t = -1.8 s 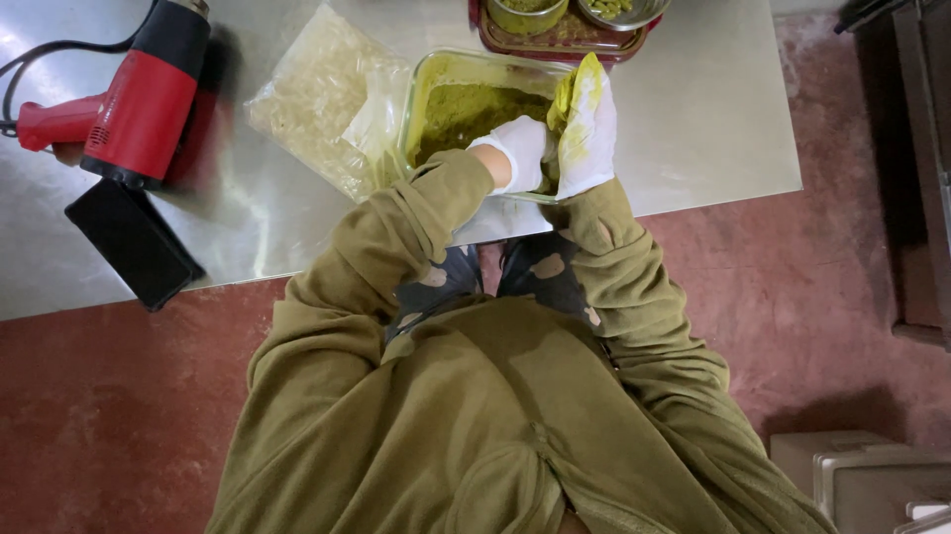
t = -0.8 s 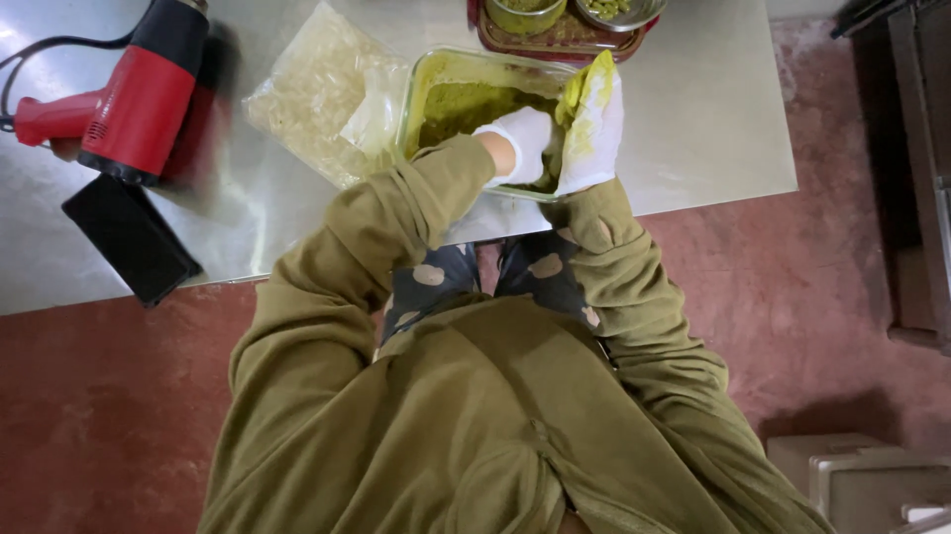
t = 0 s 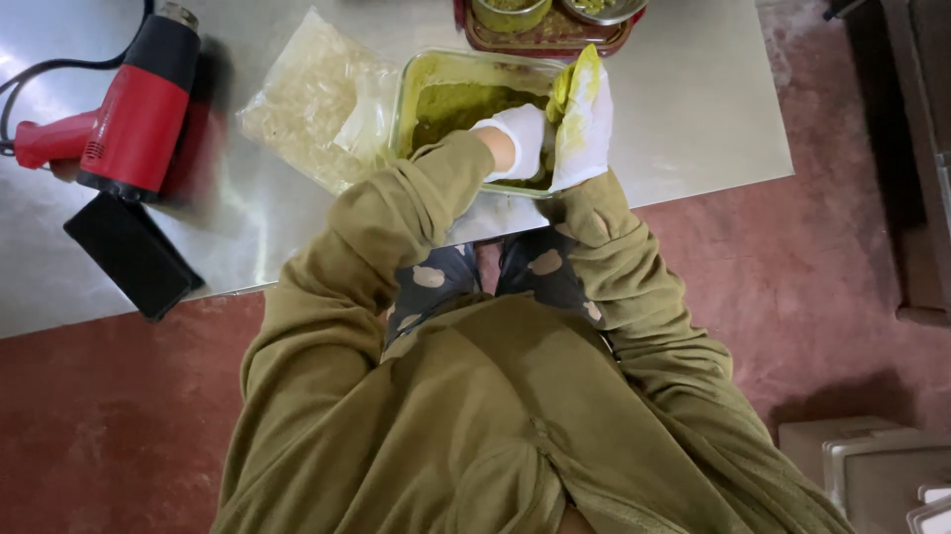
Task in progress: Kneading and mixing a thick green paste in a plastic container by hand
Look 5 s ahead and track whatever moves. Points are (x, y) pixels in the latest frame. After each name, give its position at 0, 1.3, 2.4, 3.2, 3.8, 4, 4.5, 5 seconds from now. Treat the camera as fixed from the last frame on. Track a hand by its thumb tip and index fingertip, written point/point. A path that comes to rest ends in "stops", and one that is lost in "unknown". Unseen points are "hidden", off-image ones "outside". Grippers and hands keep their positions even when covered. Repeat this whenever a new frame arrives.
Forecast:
left hand: (527, 159)/(521, 157) (522, 150)/(522, 150) (494, 104)/(487, 85) (497, 110)/(490, 97) (497, 111)/(490, 97) (496, 112)/(487, 99) (496, 108)/(492, 86) (498, 107)/(492, 88)
right hand: (593, 61)/(572, 85) (593, 59)/(571, 75) (526, 87)/(516, 71) (514, 80)/(500, 100) (513, 94)/(509, 80) (510, 102)/(505, 87) (508, 86)/(499, 89) (513, 88)/(500, 89)

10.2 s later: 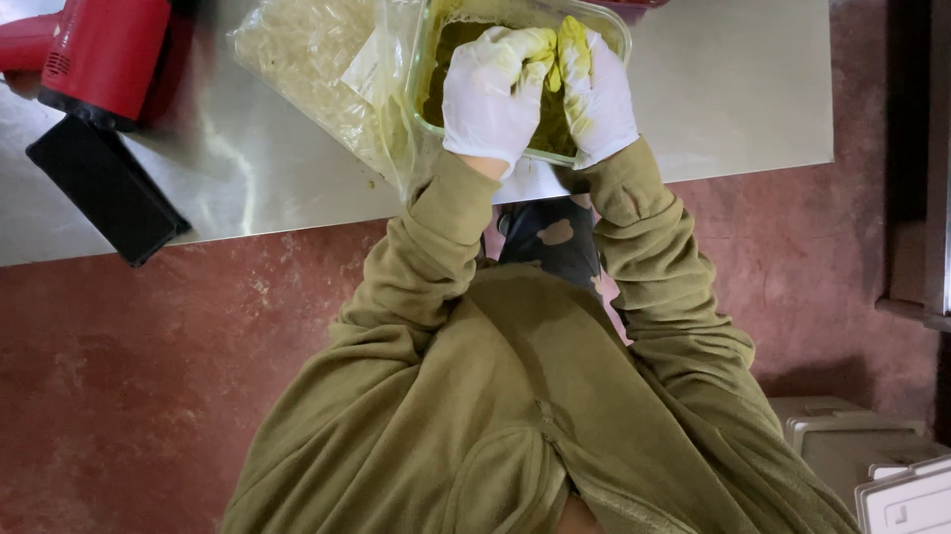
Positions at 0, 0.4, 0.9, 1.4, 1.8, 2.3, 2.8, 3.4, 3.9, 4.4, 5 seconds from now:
left hand: (533, 71)/(548, 37) (538, 63)/(545, 38) (553, 79)/(536, 67) (542, 47)/(541, 22) (552, 67)/(561, 4) (542, 60)/(546, 14) (521, 68)/(535, 27) (515, 64)/(545, 27) (515, 56)/(544, 24) (525, 52)/(528, 10) (519, 66)/(532, 28)
right hand: (568, 37)/(554, 29) (564, 47)/(556, 36) (558, 38)/(548, 70) (563, 40)/(542, 50) (576, 32)/(548, 4) (557, 51)/(550, 18) (537, 64)/(519, 32) (536, 75)/(523, 51) (540, 70)/(529, 40) (549, 45)/(528, 41) (528, 70)/(526, 54)

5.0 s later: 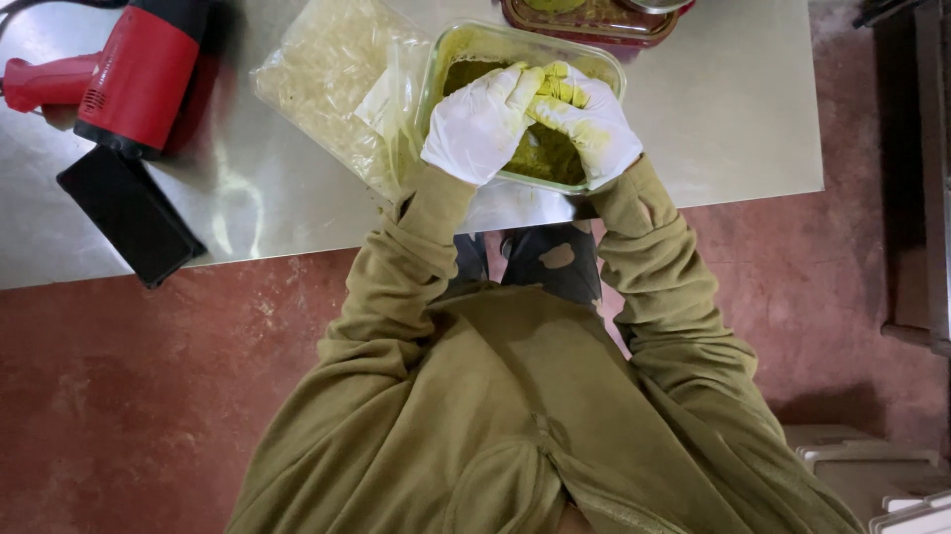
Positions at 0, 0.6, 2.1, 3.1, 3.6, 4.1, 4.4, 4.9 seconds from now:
left hand: (521, 102)/(534, 68) (535, 101)/(539, 59) (520, 75)/(519, 39) (499, 90)/(517, 81) (484, 103)/(503, 93) (525, 111)/(531, 81) (523, 106)/(527, 85) (523, 99)/(533, 73)
right hand: (530, 106)/(528, 91) (540, 93)/(522, 80) (546, 66)/(516, 63) (544, 89)/(522, 60) (529, 95)/(522, 100) (534, 87)/(538, 121) (534, 85)/(540, 120) (556, 64)/(541, 124)

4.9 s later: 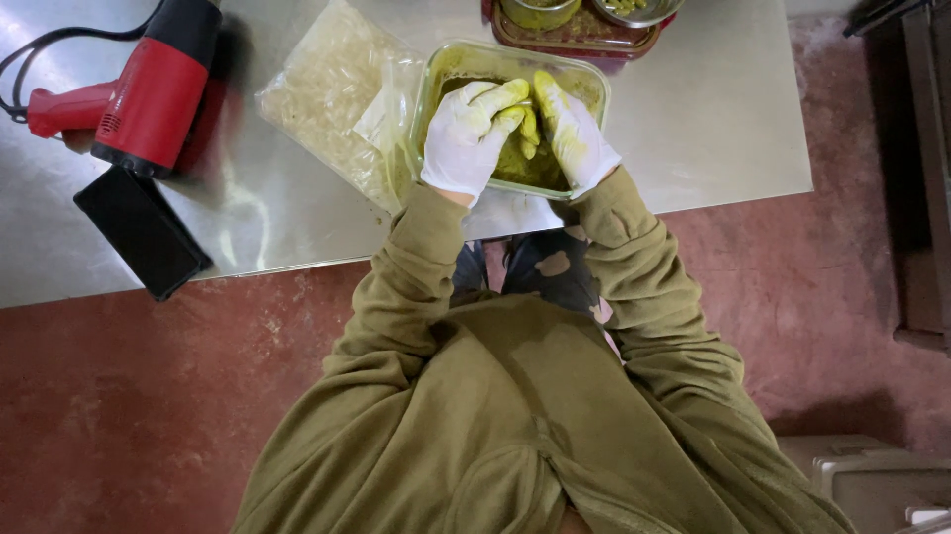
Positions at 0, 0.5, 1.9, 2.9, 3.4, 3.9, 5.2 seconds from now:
left hand: (512, 110)/(521, 86) (508, 110)/(518, 92) (410, 70)/(470, 43) (354, 147)/(358, 132) (421, 188)/(407, 173) (384, 155)/(379, 159) (393, 140)/(389, 123)
right hand: (540, 76)/(529, 132) (533, 95)/(525, 85) outside/(648, 4) (558, 90)/(578, 54) (551, 93)/(579, 55) (548, 96)/(578, 56) (540, 99)/(564, 47)

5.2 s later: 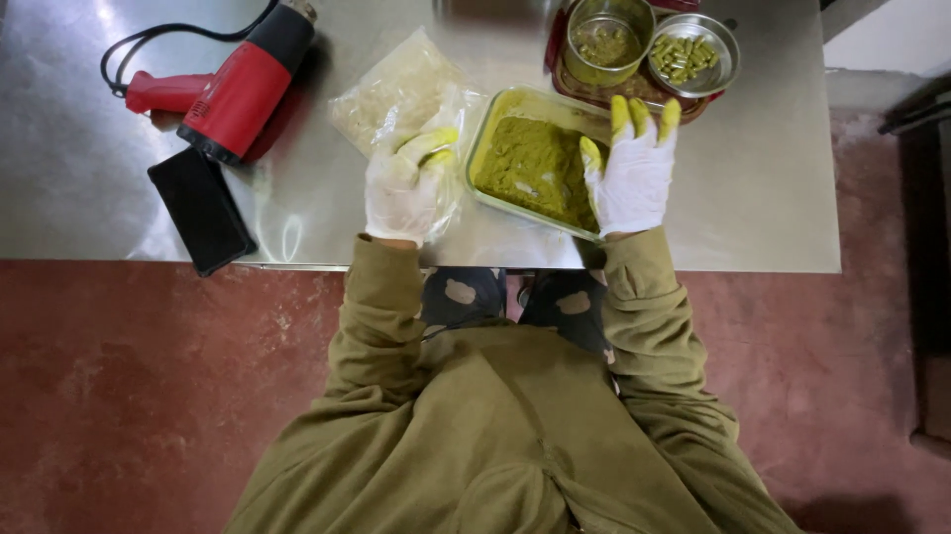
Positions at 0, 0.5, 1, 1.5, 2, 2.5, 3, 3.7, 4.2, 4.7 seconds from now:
left hand: (449, 155)/(448, 139) (572, 138)/(578, 118) (576, 163)/(596, 121) (575, 169)/(572, 152) (581, 168)/(574, 152) (579, 167)/(571, 146) (571, 189)/(579, 188) (588, 205)/(587, 197) (574, 169)/(576, 169) (566, 155)/(577, 152)
right hand: (587, 140)/(616, 96) (580, 153)/(576, 139) (593, 152)/(591, 143) (579, 151)/(574, 149) (586, 151)/(584, 149) (587, 149)/(594, 139) (637, 123)/(617, 127) (646, 138)/(652, 115) (665, 128)/(643, 122) (660, 130)/(644, 120)

